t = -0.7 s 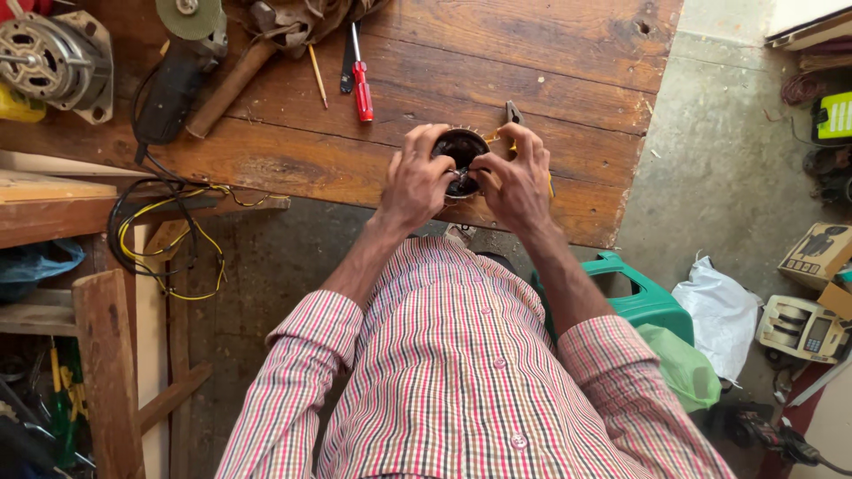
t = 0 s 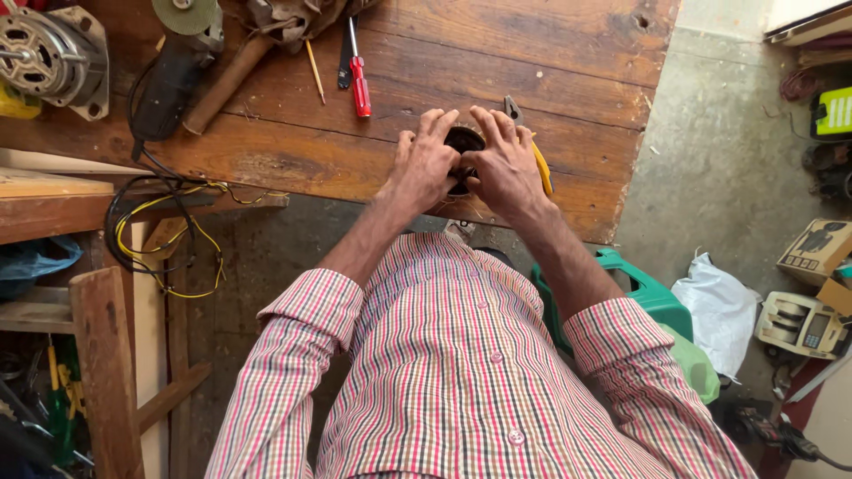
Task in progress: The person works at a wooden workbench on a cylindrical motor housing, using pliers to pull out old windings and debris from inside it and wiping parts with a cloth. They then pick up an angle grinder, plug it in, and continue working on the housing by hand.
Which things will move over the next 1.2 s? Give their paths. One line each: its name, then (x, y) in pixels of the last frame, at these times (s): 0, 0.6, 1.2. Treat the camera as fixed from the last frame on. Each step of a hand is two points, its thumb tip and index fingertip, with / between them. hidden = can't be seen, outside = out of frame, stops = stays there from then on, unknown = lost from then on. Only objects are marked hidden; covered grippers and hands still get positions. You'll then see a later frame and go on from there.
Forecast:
right hand: (467, 187)/(463, 167) (469, 169)/(474, 160) (466, 171)/(470, 162)

